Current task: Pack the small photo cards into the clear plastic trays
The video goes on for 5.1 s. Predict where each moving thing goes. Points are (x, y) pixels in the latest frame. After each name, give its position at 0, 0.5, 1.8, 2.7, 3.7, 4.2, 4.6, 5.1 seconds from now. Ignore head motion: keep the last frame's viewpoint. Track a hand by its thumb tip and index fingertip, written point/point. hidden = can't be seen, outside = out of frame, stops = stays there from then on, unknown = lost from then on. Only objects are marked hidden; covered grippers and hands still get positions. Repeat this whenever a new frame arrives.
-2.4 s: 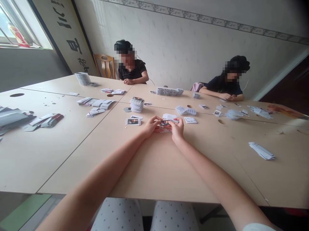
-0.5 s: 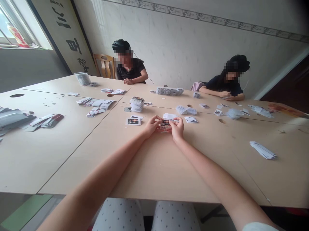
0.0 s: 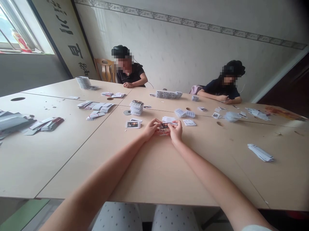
clear plastic tray with photo card: (164, 126) (164, 127) (164, 127) (162, 126) (163, 125) (179, 119) (180, 121) hidden
left hand: (162, 123)/(160, 124) (162, 123)/(160, 124) (162, 123)/(160, 124) (161, 122)/(159, 124) (159, 124)/(156, 122) (137, 118)/(140, 116) (133, 117)/(132, 120) (135, 120)/(134, 123)
right hand: (168, 123)/(173, 122) (168, 124)/(172, 123) (169, 124)/(170, 123) (167, 123)/(167, 126) (162, 128)/(163, 120) (176, 121)/(181, 117) (177, 122)/(180, 115) (178, 122)/(177, 118)

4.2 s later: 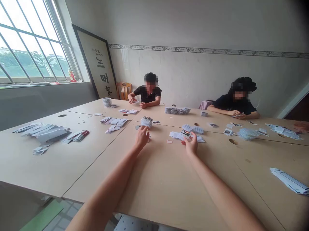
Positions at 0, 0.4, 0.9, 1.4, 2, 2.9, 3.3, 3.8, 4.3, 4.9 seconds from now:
clear plastic tray with photo card: (186, 134) (188, 136) hidden hidden hidden (179, 130) stops
photo card with white backing: (144, 139) (144, 139) (144, 139) (144, 139) (141, 141) (147, 137) (166, 145) (170, 135) (173, 137) (171, 138)
left hand: (148, 132)/(151, 130) (144, 131)/(144, 134) (146, 133)/(145, 137) (146, 133)/(145, 136) (145, 129)/(143, 137) (148, 127)/(149, 133) (164, 134)/(164, 139) (169, 142)/(170, 142) (170, 141)/(168, 140) (167, 140)/(168, 142)
right hand: (184, 136)/(190, 132) (185, 138)/(188, 130) (185, 137)/(185, 133) (185, 138)/(184, 135) (182, 139)/(180, 137) (177, 139)/(175, 138) (166, 144)/(165, 147) (173, 139)/(173, 139) stops

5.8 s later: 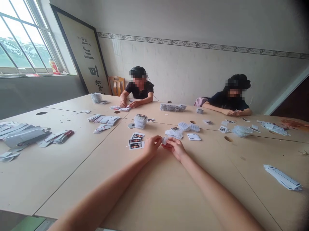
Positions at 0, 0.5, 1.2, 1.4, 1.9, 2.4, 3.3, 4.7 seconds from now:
left hand: (161, 140)/(163, 141) (160, 140)/(162, 142) (159, 139)/(161, 140) (161, 140)/(163, 142) (164, 141)/(163, 141) (165, 145)/(164, 140) (165, 142)/(165, 142) (163, 142)/(163, 144)

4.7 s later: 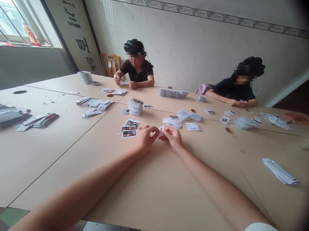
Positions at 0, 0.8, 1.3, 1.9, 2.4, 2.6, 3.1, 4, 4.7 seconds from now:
left hand: (158, 132)/(159, 134) (157, 131)/(158, 132) (156, 130)/(157, 131) (155, 128)/(154, 129) (152, 126)/(151, 128) (152, 125)/(151, 127) (151, 124)/(151, 128) (154, 129)/(156, 131) (153, 126)/(153, 130)
right hand: (162, 130)/(163, 133) (162, 131)/(163, 133) (161, 131)/(162, 134) (160, 133)/(162, 136) (164, 133)/(165, 136) (166, 132)/(167, 135) (169, 131)/(170, 134) (164, 128)/(165, 135) (165, 129)/(166, 134)

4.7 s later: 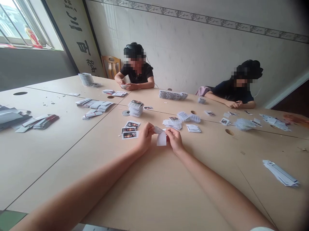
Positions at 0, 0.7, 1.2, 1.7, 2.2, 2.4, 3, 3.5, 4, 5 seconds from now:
photo card with white backing: (161, 137) (162, 132) (163, 129) (163, 129) (165, 129) (165, 129) (163, 126) (161, 128) (160, 129) (163, 126)
left hand: (154, 128)/(153, 132) (157, 128)/(156, 131) (152, 124)/(151, 128) (152, 124)/(151, 128) (157, 127)/(158, 131) (158, 127)/(160, 132) (155, 127)/(156, 126) (151, 129)/(154, 129) (152, 127)/(154, 128) (157, 127)/(158, 129)
right hand: (165, 130)/(167, 135) (162, 132)/(162, 130) (163, 132)/(163, 133) (164, 131)/(164, 133) (165, 130)/(164, 129) (164, 130)/(163, 129) (163, 130)/(162, 133) (162, 133)/(162, 137) (162, 134)/(163, 139) (164, 131)/(164, 135)

